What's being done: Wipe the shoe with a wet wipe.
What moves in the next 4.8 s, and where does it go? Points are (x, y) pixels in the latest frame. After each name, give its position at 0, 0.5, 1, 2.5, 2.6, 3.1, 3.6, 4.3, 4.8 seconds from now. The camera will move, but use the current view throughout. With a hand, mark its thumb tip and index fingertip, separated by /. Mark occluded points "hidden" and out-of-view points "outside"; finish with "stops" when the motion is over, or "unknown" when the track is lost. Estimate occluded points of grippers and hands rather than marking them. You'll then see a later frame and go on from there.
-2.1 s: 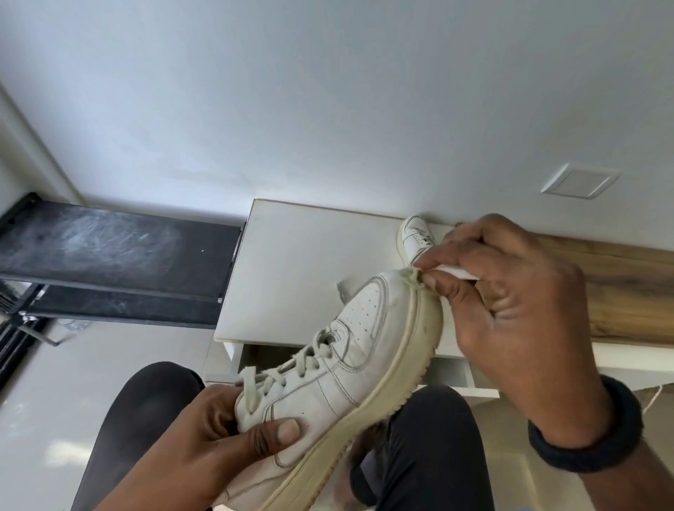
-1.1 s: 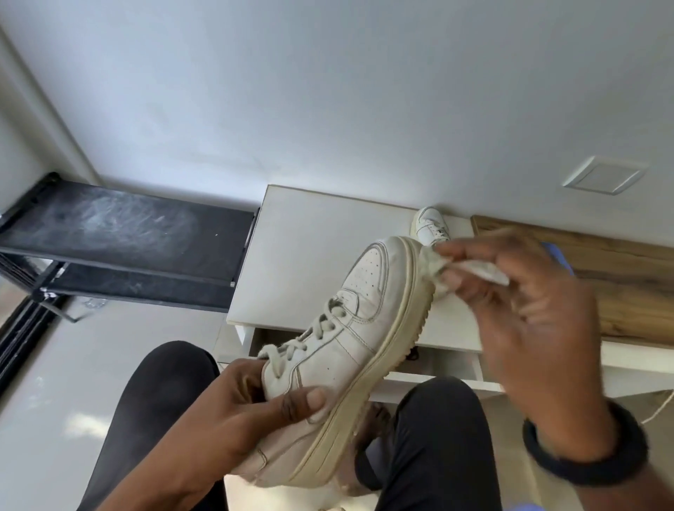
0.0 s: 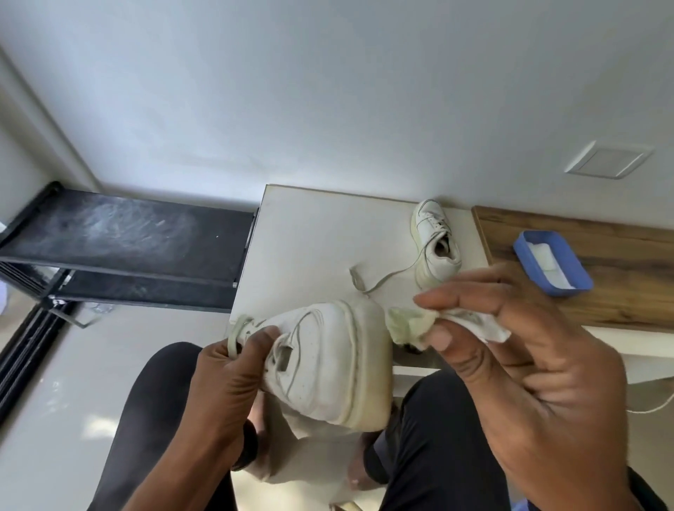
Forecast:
white sneaker: (318, 360) (310, 332) (313, 356) (311, 395) (303, 378) (294, 384) (303, 396) (312, 387) (302, 348)
crumpled wet wipe: (432, 326) (347, 394) (402, 381) (406, 422) (395, 421) (372, 405) (352, 380) (358, 353) (354, 337)
white shoelace: (263, 342) (260, 337) (260, 347) (268, 402) (269, 403) (268, 435) (274, 433) (278, 434) (272, 378)
left hand: (274, 325)/(284, 348) (274, 322)/(284, 345) (279, 329)/(284, 323) (281, 357)/(283, 369) (287, 359)/(278, 361) (280, 393)/(276, 392) (296, 390)/(292, 389) (307, 387)/(312, 372) (296, 339)/(303, 334)
right hand: (432, 319)/(424, 300) (347, 387)/(358, 397) (360, 402)/(360, 398) (374, 446)/(370, 435) (359, 445)/(356, 435) (342, 416)/(365, 402) (346, 393)/(344, 354) (359, 351)/(353, 342) (369, 328)/(349, 331)

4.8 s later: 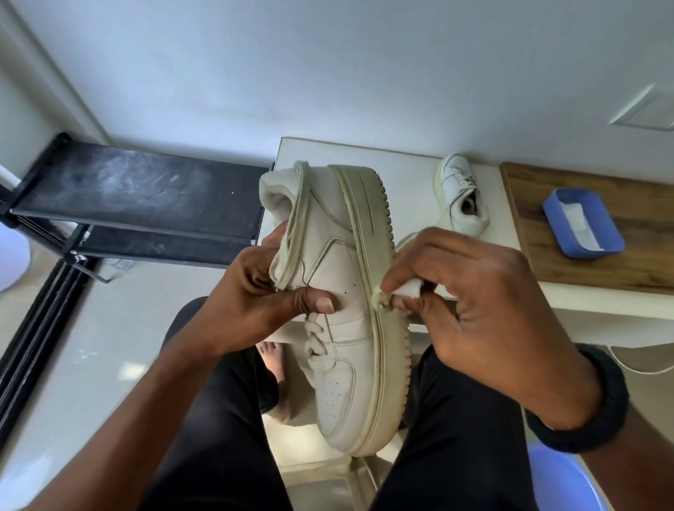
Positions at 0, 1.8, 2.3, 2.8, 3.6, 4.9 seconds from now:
white sneaker: (342, 303) hidden hidden (343, 300) (324, 291) (352, 241)
crumpled wet wipe: (395, 293) (423, 190) (443, 188) (403, 266) (404, 291) (465, 170)
white shoelace: (313, 332) hidden hidden (278, 272) (308, 311) (339, 213)
right hand: (409, 285)/(390, 287) (420, 193)/(397, 190) (435, 188)/(420, 188) (398, 271)/(386, 268) (408, 288)/(390, 286) (467, 164)/(461, 158)

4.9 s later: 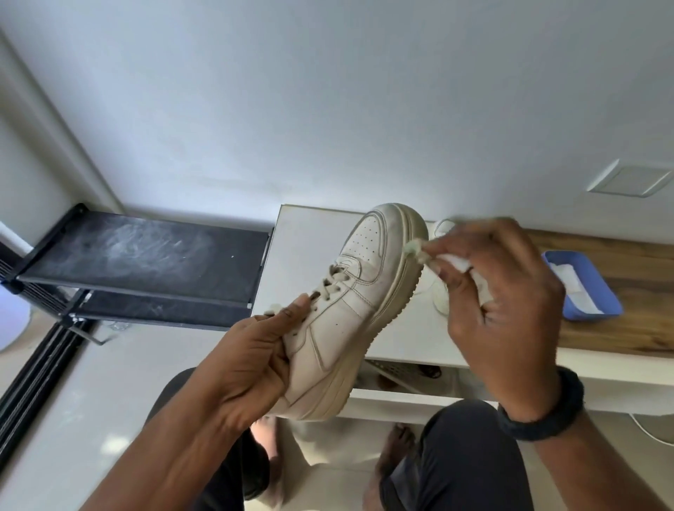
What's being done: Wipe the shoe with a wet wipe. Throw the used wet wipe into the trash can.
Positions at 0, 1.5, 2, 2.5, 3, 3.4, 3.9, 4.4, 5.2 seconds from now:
white sneaker: (342, 311) (350, 246) (357, 236) stops
crumpled wet wipe: (437, 258) (380, 278) (389, 266) (387, 242) (603, 376) outside outside outside hidden
white shoelace: (329, 284) (348, 235) (359, 224) stops
left hand: (309, 302)/(326, 302) (359, 246)/(360, 238) (378, 235)/(379, 229) (384, 243)/(381, 244) (596, 373)/(589, 371) outside outside outside outside
right hand: (439, 252)/(432, 248) (374, 279)/(369, 272) (382, 266)/(379, 259) (393, 246)/(395, 242) (611, 388)/(620, 380) outside outside outside outside

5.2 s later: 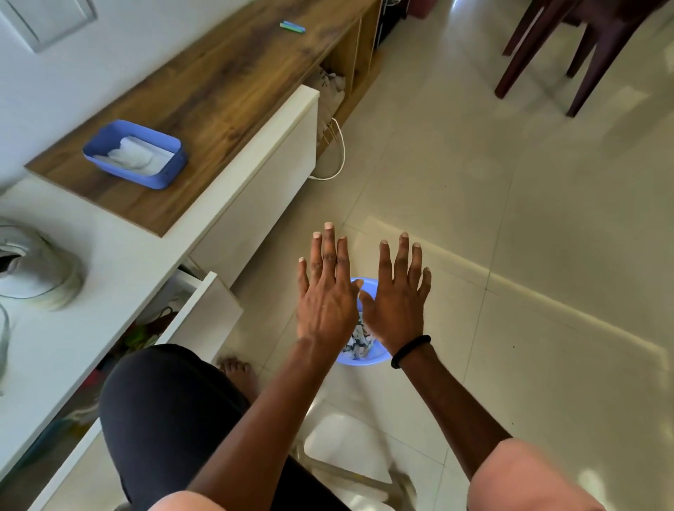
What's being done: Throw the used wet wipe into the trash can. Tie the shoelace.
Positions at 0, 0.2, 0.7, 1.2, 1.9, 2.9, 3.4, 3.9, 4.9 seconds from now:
left hand: (357, 278)/(335, 236) (352, 263)/(320, 219) (40, 267)/outside outside outside outside outside outside outside
right hand: (361, 288)/(388, 246) (354, 269)/(379, 224) (72, 280)/(55, 192) outside outside outside outside outside outside

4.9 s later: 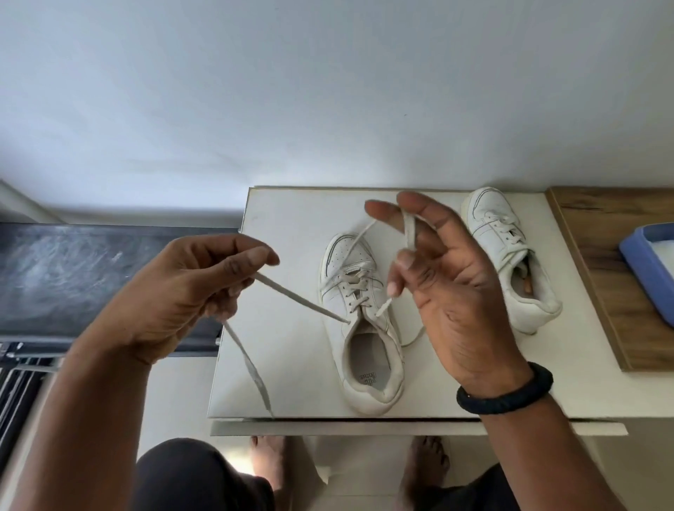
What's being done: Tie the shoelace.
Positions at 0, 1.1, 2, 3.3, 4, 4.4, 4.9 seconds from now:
white shoelace: (356, 311) (361, 308) (379, 284) (358, 280) (360, 283) (360, 284) (366, 282)
left hand: (265, 258)/(274, 265) (330, 303)/(337, 308) (383, 299)/(388, 290) (367, 271)/(343, 293) (365, 269)/(344, 295) (355, 278)/(348, 304) (356, 291)/(349, 290)
right hand: (401, 256)/(398, 204) (396, 319)/(396, 319) (411, 263)/(408, 244) (336, 299)/(342, 318) (323, 309)/(328, 306) (374, 276)/(366, 291) (383, 284)/(400, 256)

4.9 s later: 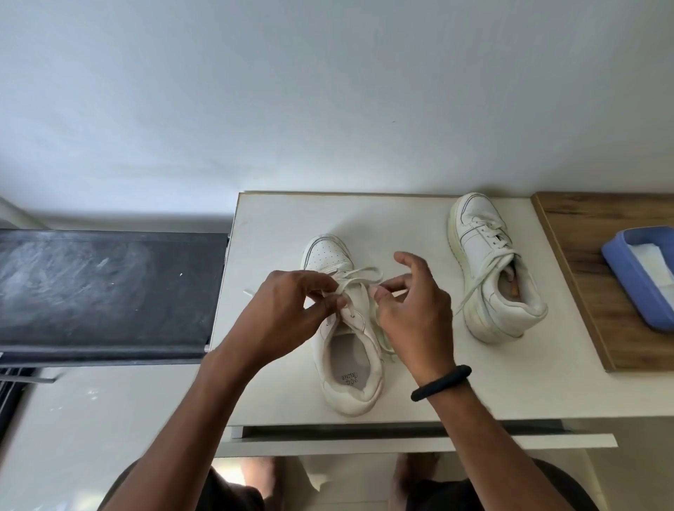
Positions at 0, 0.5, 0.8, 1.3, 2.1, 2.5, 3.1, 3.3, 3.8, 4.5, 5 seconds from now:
white shoelace: (356, 287) (342, 293) (345, 296) (343, 301) (359, 299) (359, 311) (342, 312) (339, 310) (338, 308) (344, 311) (341, 318)
left hand: (347, 296)/(339, 295) (342, 297)/(334, 292) (344, 293)/(343, 287) (332, 298)/(341, 306) (335, 291)/(334, 304) (338, 293)/(330, 309) (318, 309)/(316, 316) (300, 311)/(296, 314) (213, 308)/(209, 317) (319, 326)/(315, 322) (288, 322)/(288, 326)
right hand: (373, 288)/(390, 260) (344, 300)/(343, 292) (351, 298)/(347, 306) (357, 301)/(360, 298) (442, 263)/(433, 293) (451, 321)/(449, 320) (368, 311)/(373, 316) (380, 308)/(384, 317) (385, 307)/(388, 313) (387, 311)/(387, 316) (401, 314)/(407, 320)

